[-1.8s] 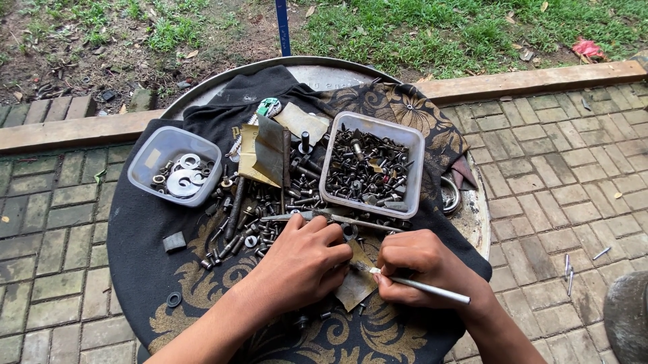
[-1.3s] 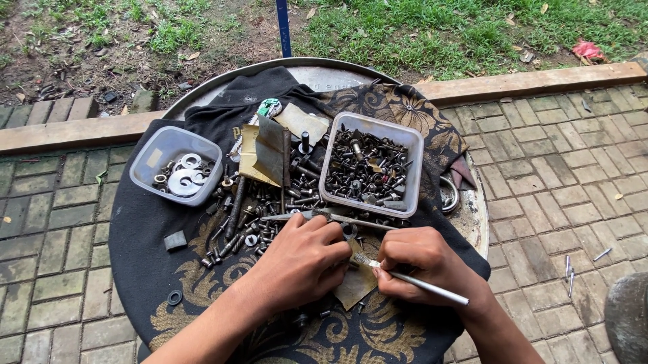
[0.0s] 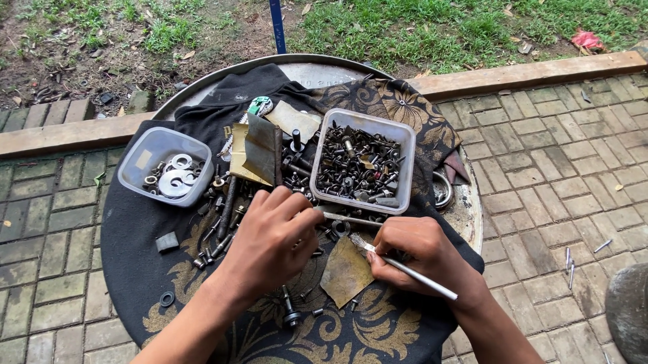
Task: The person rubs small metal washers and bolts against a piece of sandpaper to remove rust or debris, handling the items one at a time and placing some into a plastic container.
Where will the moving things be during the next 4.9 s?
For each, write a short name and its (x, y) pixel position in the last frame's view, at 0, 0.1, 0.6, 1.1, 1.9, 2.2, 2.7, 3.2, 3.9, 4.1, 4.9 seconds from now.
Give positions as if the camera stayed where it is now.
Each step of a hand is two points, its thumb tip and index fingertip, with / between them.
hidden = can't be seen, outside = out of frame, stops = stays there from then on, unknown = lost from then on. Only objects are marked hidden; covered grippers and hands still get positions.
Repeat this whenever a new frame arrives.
left hand: (310, 230)/(317, 221) (315, 219)/(320, 211) (334, 181)/(328, 175) (334, 164)/(336, 159) (337, 154)/(338, 151) (345, 180)/(342, 177) (325, 222)/(317, 223) (326, 248)/(336, 209) (334, 271)/(331, 216) (326, 262)/(329, 230) (318, 252)/(317, 252)
right hand: (369, 251)/(386, 259) (370, 250)/(386, 257) (370, 246)/(387, 255) (370, 248)/(386, 257) (369, 248)/(386, 255) (368, 249)/(384, 256) (369, 250)/(383, 258) (367, 252)/(384, 258) (356, 269)/(375, 267) (358, 264)/(372, 263) (364, 257)/(378, 260)

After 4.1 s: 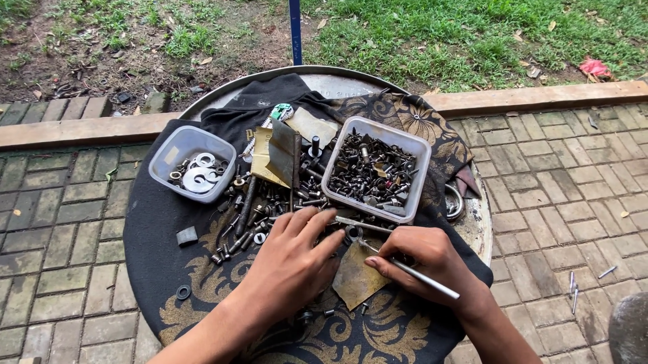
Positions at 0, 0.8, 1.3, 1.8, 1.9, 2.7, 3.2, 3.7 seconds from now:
left hand: (336, 260)/(341, 229) (329, 250)/(327, 250) stops

